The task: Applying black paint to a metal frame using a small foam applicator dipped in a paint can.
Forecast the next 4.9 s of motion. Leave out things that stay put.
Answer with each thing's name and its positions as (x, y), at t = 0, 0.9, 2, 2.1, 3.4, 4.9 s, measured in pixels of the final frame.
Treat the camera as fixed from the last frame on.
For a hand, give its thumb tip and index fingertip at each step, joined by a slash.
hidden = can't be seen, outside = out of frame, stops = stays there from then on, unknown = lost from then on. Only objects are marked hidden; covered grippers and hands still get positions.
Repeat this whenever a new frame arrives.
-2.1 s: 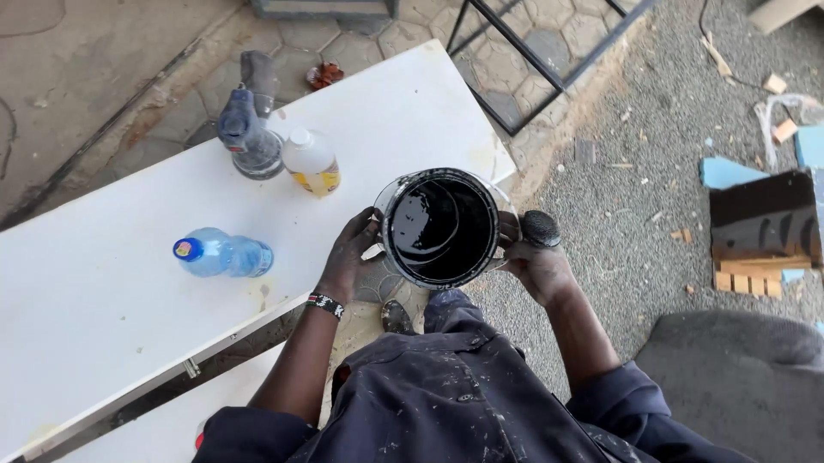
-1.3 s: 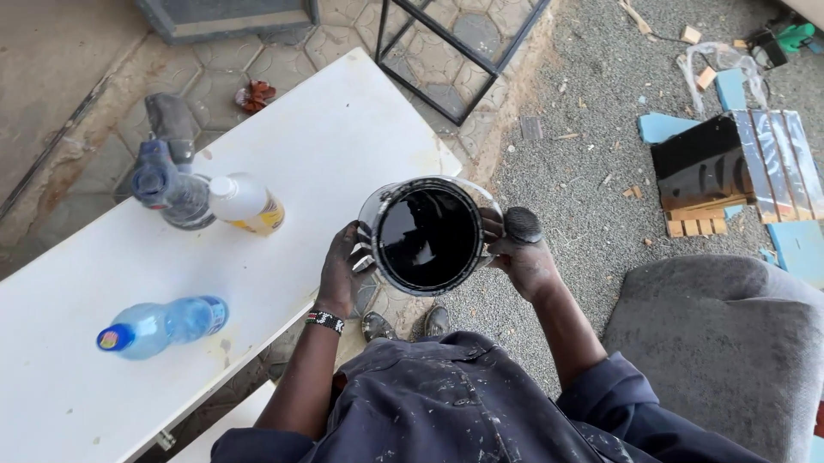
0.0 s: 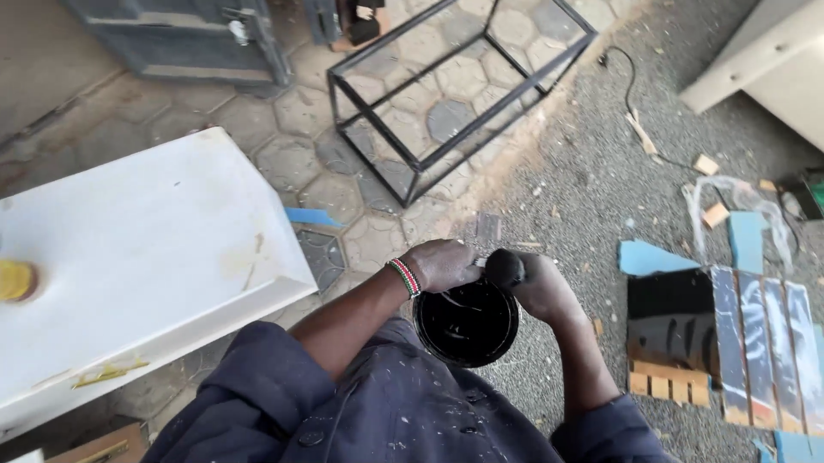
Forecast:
open can of black paint: (466, 319) (527, 177) (544, 140) (546, 140) (514, 151) (432, 229)
small foam paint applicator: (503, 268) (596, 194) (642, 127) (617, 142) (549, 164) (450, 228)
left hand: (483, 270)/(467, 271) (457, 173)/(468, 156) (502, 163)/(490, 127) (502, 163)/(491, 128) (481, 186)/(462, 158) (421, 259)/(409, 257)
right hand: (504, 282)/(494, 272) (586, 185)/(584, 183) (660, 130)/(642, 117) (632, 142)/(618, 132) (552, 151)/(542, 151) (449, 215)/(452, 220)

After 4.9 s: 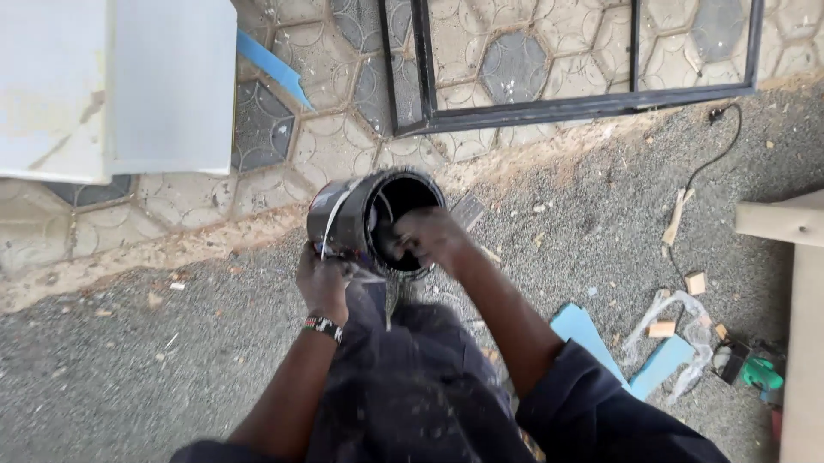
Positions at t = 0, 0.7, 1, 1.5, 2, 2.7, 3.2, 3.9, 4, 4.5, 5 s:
open can of black paint: (371, 224) (345, 136) stops
small foam paint applicator: (391, 242) (425, 164) (417, 143) (405, 127) (417, 127) (399, 136) (405, 138) (389, 133) (397, 138) (407, 140) (393, 140)
left hand: (329, 257)/(323, 235) (345, 172)/(340, 165) (355, 159)/(354, 156) (401, 171)/(395, 168) (387, 171)/(391, 171) (392, 173)/(392, 169) (378, 168)/(382, 165) (380, 172)/(382, 171) (377, 173)/(377, 169) (365, 170)/(367, 165) (380, 172)/(378, 171)
right hand: (401, 225)/(402, 230) (431, 167)/(429, 164) (424, 145)/(425, 141) (407, 125)/(406, 117) (422, 126)/(416, 123) (399, 137)/(396, 135) (402, 139)/(403, 131) (391, 132)/(388, 128) (397, 138)/(395, 135) (406, 146)/(407, 139) (397, 141)/(397, 140)

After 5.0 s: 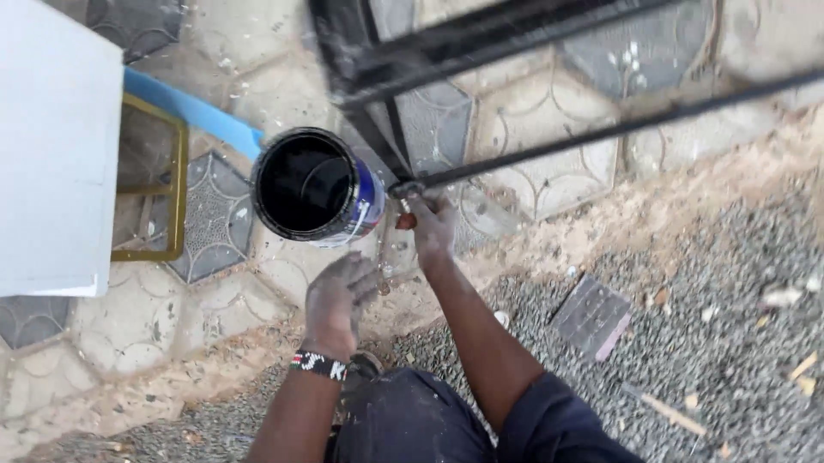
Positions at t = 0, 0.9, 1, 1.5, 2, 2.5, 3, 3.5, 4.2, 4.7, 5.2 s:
small foam paint applicator: (406, 195) (403, 195) (403, 172) (510, 56) (245, 66) outside outside (367, 199) (410, 117) (425, 181) (402, 170)
left hand: (349, 255)/(359, 253) (289, 150)/(296, 141) (312, 159)/(320, 161) (323, 106)/(335, 111) (136, 67)/(134, 44) (213, 70)/(228, 58) (200, 58)/(212, 48) (219, 30)/(217, 20) (248, 40)/(256, 37) (309, 101)/(314, 107) (217, 168)/(237, 167)
right hand: (412, 196)/(416, 196) (411, 196)/(421, 195) (415, 165)/(419, 174) (508, 58)/(498, 60) (255, 82)/(244, 51) outside/(584, 14) outside (360, 210)/(363, 189) (411, 128)/(423, 130) (422, 189)/(428, 184) (412, 168)/(404, 161)

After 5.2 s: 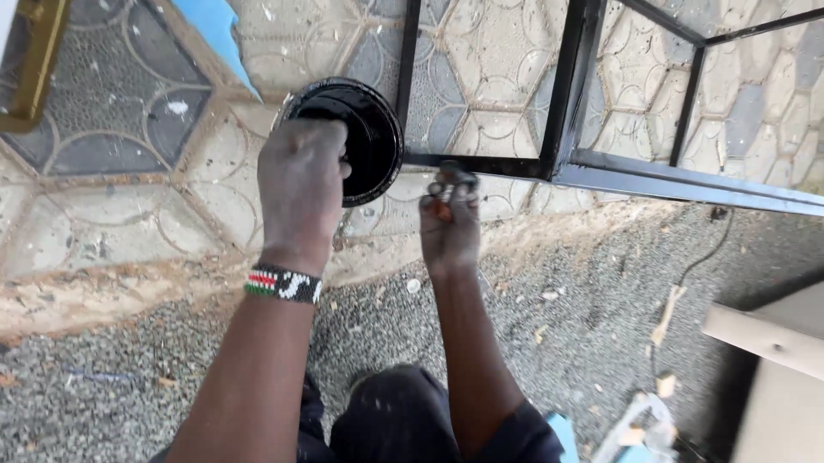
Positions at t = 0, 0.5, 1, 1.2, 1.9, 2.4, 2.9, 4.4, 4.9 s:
small foam paint applicator: (455, 180) (605, 170) (589, 126) outside (532, 259) (358, 131) hidden (348, 147) (334, 140)
left hand: (340, 135)/(342, 131) (461, 251)/(472, 230) (462, 205)/(482, 187) (491, 181)/(500, 168) (423, 326)/(434, 301) (419, 284)/(413, 253) (377, 190)/(372, 172) (384, 192)/(371, 176) (359, 205)/(339, 188)
right hand: (464, 183)/(460, 174) (593, 172)/(605, 179) (594, 127)/(577, 117) outside (544, 273)/(520, 242) (359, 126)/(353, 114) (363, 70)/(348, 64) (339, 154)/(340, 140) (323, 136)/(328, 132)

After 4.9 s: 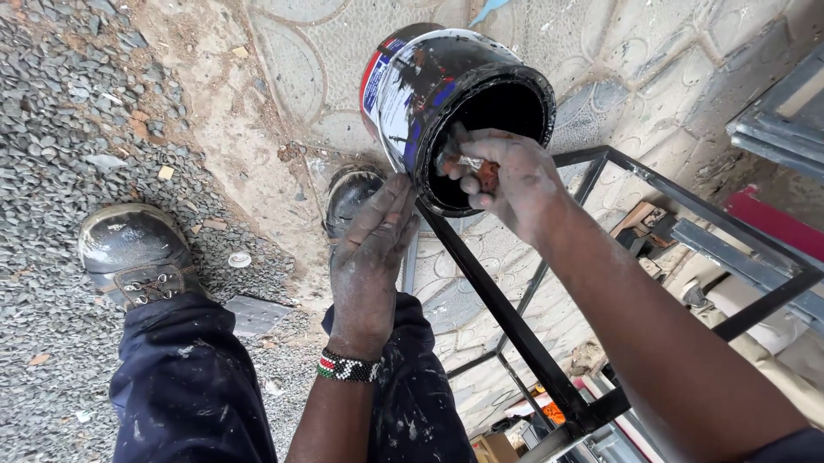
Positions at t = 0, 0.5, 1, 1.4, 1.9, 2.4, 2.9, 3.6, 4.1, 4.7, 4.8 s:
small foam paint applicator: (453, 156) (456, 139) (471, 158) (576, 79) (532, 208) (430, 201) (492, 288) (553, 379) (545, 347) (413, 207) (446, 259)
left hand: (394, 215)/(398, 176) (389, 207)/(390, 163) (372, 200)/(381, 167) (406, 218)/(399, 172) (374, 214)/(386, 191) (371, 220)/(383, 198) (385, 221)/(395, 202) (422, 306)/(437, 285) (405, 320)/(419, 296) (383, 267)/(396, 247) (392, 280)/(403, 257)
right hand: (465, 147)/(453, 142) (466, 134)/(462, 136) (495, 157)/(487, 141) (608, 90)/(602, 92) (537, 218)/(518, 208) (438, 218)/(426, 203) (519, 283)/(498, 283) (562, 392)/(551, 385) (566, 347)/(553, 347) (443, 230)/(447, 224) (479, 278)/(486, 273)

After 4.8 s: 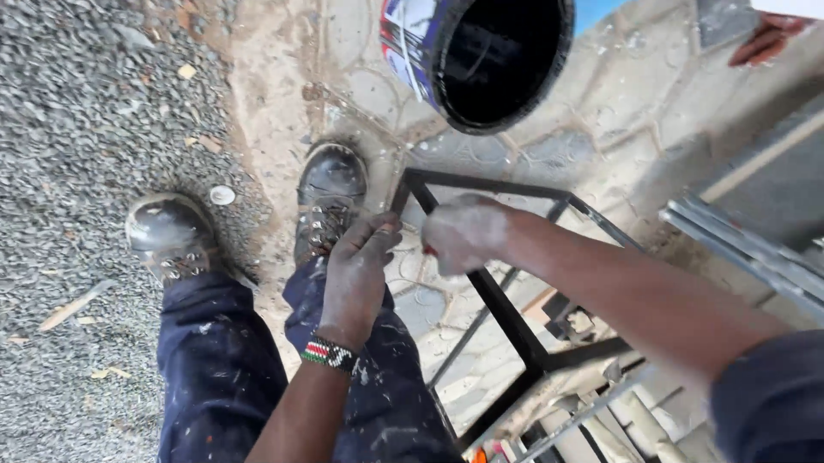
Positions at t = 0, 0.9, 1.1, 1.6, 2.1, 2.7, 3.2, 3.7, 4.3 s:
small foam paint applicator: (427, 242) (506, 398) (532, 404) (499, 393) (692, 323) (533, 360) (699, 331) (605, 356) (493, 421)
left hand: (387, 226)/(397, 216) (413, 374)/(426, 348) (424, 378)/(435, 357) (464, 328)/(476, 314) (624, 306)/(618, 293) (667, 302)/(649, 290) (681, 342)/(660, 327) (682, 355)/(653, 339) (538, 377)/(528, 354)
right hand: (454, 264)/(461, 262) (494, 413)/(500, 395) (539, 416)/(541, 403) (509, 410)/(497, 379) (724, 369)/(718, 361) (533, 399)/(531, 371) (698, 332)/(705, 331) (612, 351)/(600, 350) (499, 440)/(494, 405)

